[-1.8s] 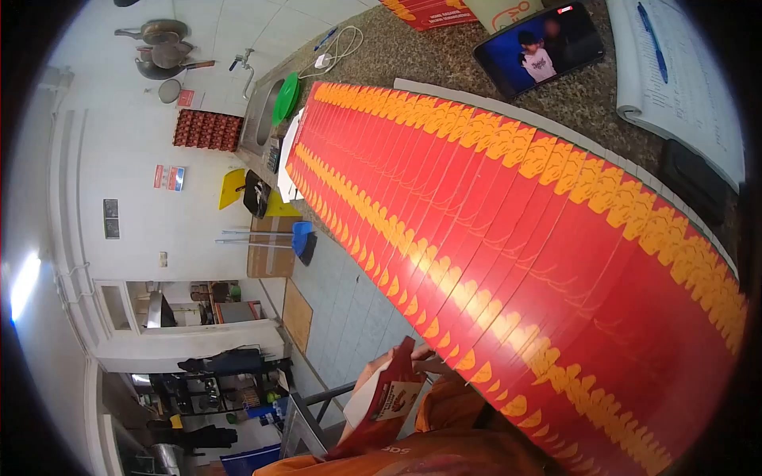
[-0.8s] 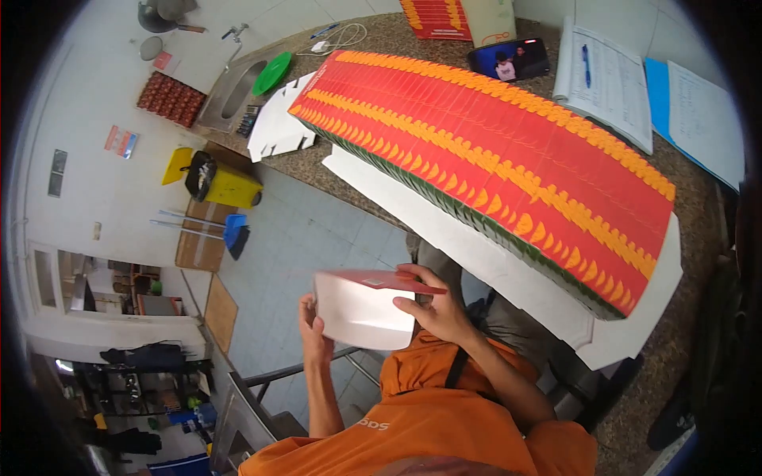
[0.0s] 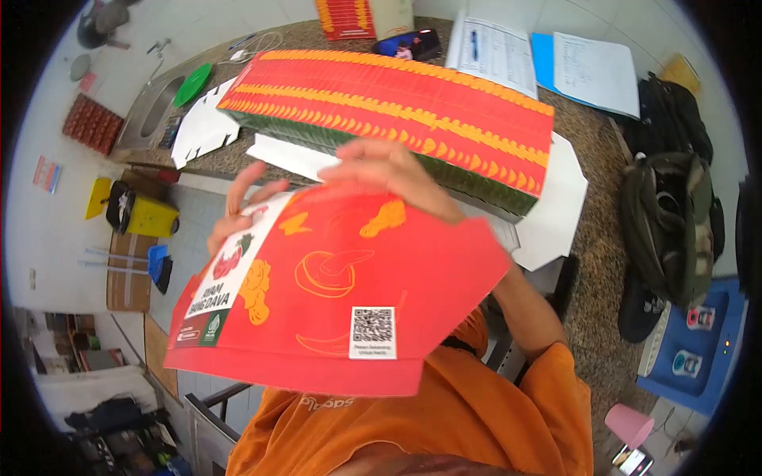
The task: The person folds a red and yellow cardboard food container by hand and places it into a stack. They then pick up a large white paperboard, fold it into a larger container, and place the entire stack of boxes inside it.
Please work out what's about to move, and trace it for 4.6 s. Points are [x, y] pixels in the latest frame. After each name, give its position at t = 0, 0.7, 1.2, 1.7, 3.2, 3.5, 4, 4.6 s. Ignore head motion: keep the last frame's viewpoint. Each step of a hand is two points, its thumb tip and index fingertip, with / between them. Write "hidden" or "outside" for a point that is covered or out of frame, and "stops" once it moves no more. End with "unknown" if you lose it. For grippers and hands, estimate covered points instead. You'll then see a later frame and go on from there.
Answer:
red and yellow cardboard food box: [327, 292] [577, 127] [566, 164] [562, 168] [567, 165] hidden hidden hidden
long stack of nested red and yellow boxes: [393, 117] [393, 117] [422, 130] [427, 139] [405, 119] [382, 121] [385, 118] [390, 116]
left hand: [255, 239]/[251, 208] [584, 50]/[580, 67] [549, 106]/[507, 110] [552, 112]/[499, 102] [534, 99]/[504, 106] [533, 102]/[513, 109] stops
right hand: [349, 234]/[328, 194] [605, 201]/[600, 190] [543, 221]/[539, 200] [545, 229]/[540, 206] [563, 158]/[564, 141] [553, 156]/[551, 144] [568, 132]/[560, 130] [598, 136]/[579, 133]

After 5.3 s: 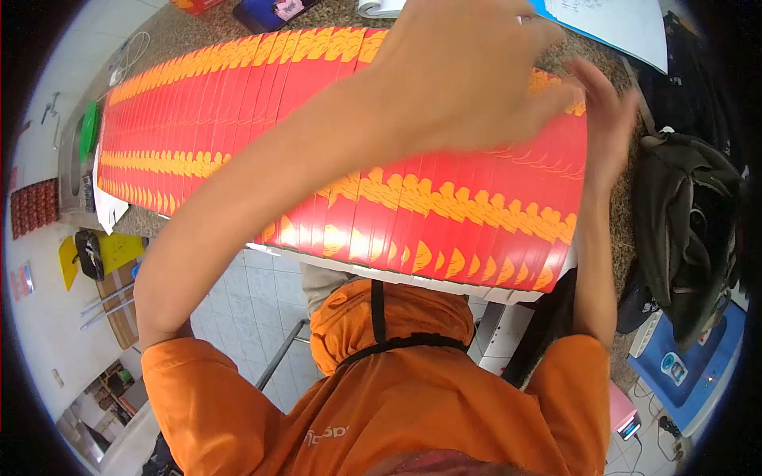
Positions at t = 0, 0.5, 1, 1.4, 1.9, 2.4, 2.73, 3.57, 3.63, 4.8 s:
long stack of nested red and yellow boxes: [339, 173] [335, 148] [330, 146] [327, 142] [330, 135] [335, 145] [331, 142] [287, 117] stops
left hand: [565, 112]/[546, 69] [503, 286]/[551, 197] [505, 299]/[548, 197] [530, 293]/[550, 195] [514, 275]/[549, 200] [490, 261]/[548, 186] [519, 292]/[550, 192] [172, 49]/[179, 34] [170, 17]/[180, 11] unknown
right hand: [637, 107]/[571, 75] [594, 245]/[496, 197] [518, 277]/[514, 265] [522, 281]/[518, 271] [519, 275]/[512, 262] [508, 279]/[505, 266] [513, 275]/[513, 262] [614, 175]/[600, 167] [618, 105]/[601, 105] unknown

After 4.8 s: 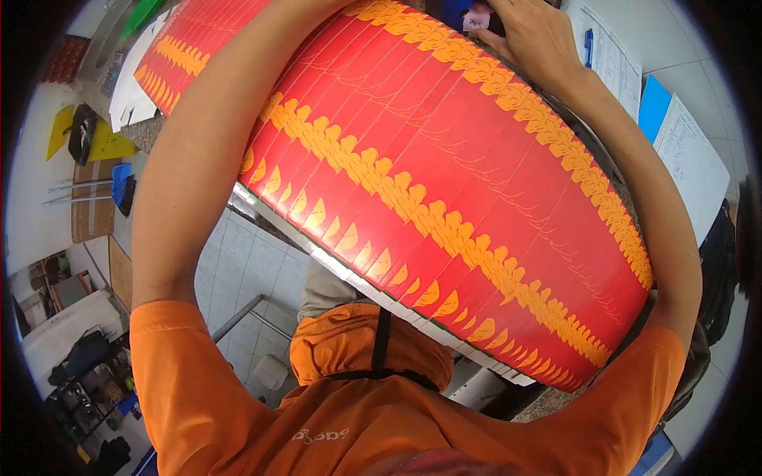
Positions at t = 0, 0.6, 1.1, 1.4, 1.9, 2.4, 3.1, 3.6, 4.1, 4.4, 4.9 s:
red and yellow cardboard food box: hidden hidden [135, 67] [126, 76] [129, 83] [84, 99] [215, 359] [281, 350] [280, 350] [267, 356] [286, 342]

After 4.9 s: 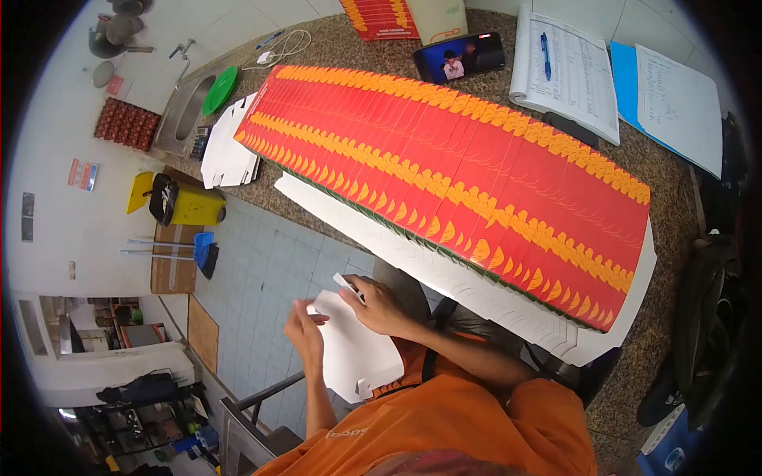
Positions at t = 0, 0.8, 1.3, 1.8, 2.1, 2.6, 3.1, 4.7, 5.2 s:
red and yellow cardboard food box: [354, 343] [325, 311] [340, 310] [316, 315] [308, 303] [330, 360] [334, 368] [376, 331] [616, 353]
left hand: [304, 302]/[309, 300] [312, 309]/[322, 302] [318, 329]/[322, 317] [279, 331]/[272, 317] [269, 338]/[269, 332] [309, 326]/[321, 320] [324, 317]/[341, 316] [309, 326]/[307, 314] [492, 286]/[418, 127]
right hand: [346, 291]/[347, 278] [335, 319]/[335, 307] [327, 289]/[322, 268] [323, 347]/[312, 335] [325, 352]/[319, 341] [345, 307]/[338, 304] [352, 326]/[347, 324] [426, 325]/[399, 307] [661, 422]/[652, 351]

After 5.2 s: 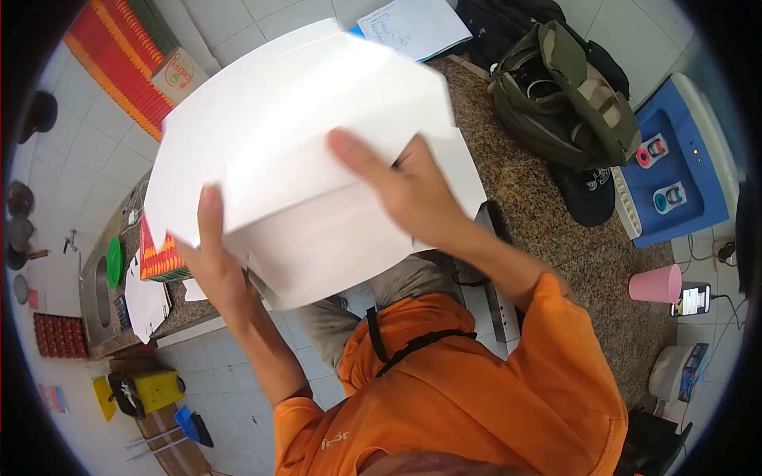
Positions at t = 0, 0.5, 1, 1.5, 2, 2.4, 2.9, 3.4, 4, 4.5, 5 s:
red and yellow cardboard food box: [312, 167] [411, 95] [426, 133] [417, 140] [421, 142] [418, 141] [421, 145] [432, 143] [426, 149] hidden hidden
long stack of nested red and yellow boxes: [161, 250] [161, 250] [293, 195] [299, 199] [296, 197] [298, 200] [300, 202] [298, 211] [300, 206] [300, 199] [303, 208]
left hand: [208, 186]/[186, 172] [359, 11]/[361, 30] [374, 99]/[348, 133] [376, 100]/[346, 131] [375, 99]/[344, 129] [374, 101]/[346, 128] [374, 101]/[346, 127] [375, 102]/[345, 125] [374, 101]/[346, 124] [376, 102]/[352, 118] [408, 209]/[401, 145]
right hand: [333, 141]/[322, 143] [466, 174]/[450, 168] [435, 198]/[421, 177] [424, 208]/[409, 190] [442, 202]/[421, 201] [440, 198]/[410, 197] [438, 163]/[424, 138] [406, 138]/[399, 131] [387, 74]/[352, 110] [388, 72]/[351, 100] [440, 157]/[395, 168]

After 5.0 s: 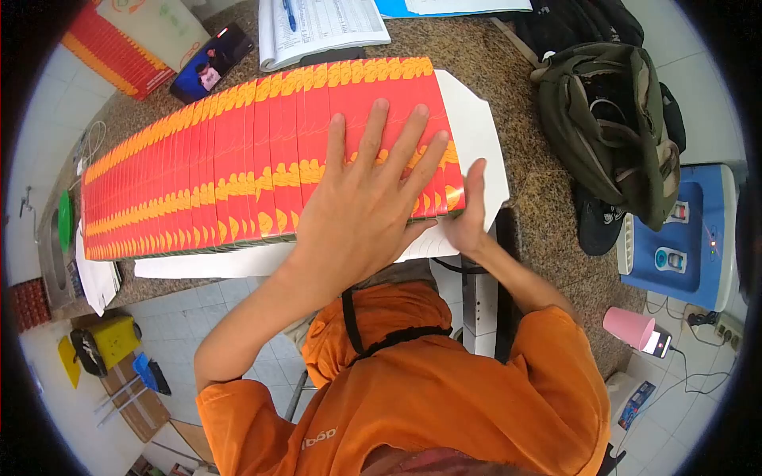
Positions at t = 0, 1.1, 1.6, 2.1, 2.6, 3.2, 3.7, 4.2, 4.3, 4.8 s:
red and yellow cardboard food box: hidden [87, 273] [82, 271] [36, 305] [239, 423] [254, 381] [237, 377] [237, 371] [230, 368] [243, 370]
long stack of nested red and yellow boxes: [274, 173] [234, 169] stops
left hand: [427, 222]/[444, 138] [111, 271]/[106, 268] [99, 271]/[104, 269] [37, 332]/[36, 330] [216, 436]/[212, 429] [254, 394]/[257, 379] [235, 390]/[240, 389] [237, 385]/[237, 385] [235, 386]/[234, 386] [238, 383]/[241, 384]
right hand: [481, 158]/[410, 148] [507, 300]/[444, 281] [290, 407]/[316, 354] [216, 368]/[222, 367] [226, 419]/[219, 418] [248, 381]/[234, 364] [232, 365]/[219, 354] [233, 364]/[223, 355] [240, 372]/[229, 365] [232, 361]/[220, 349]

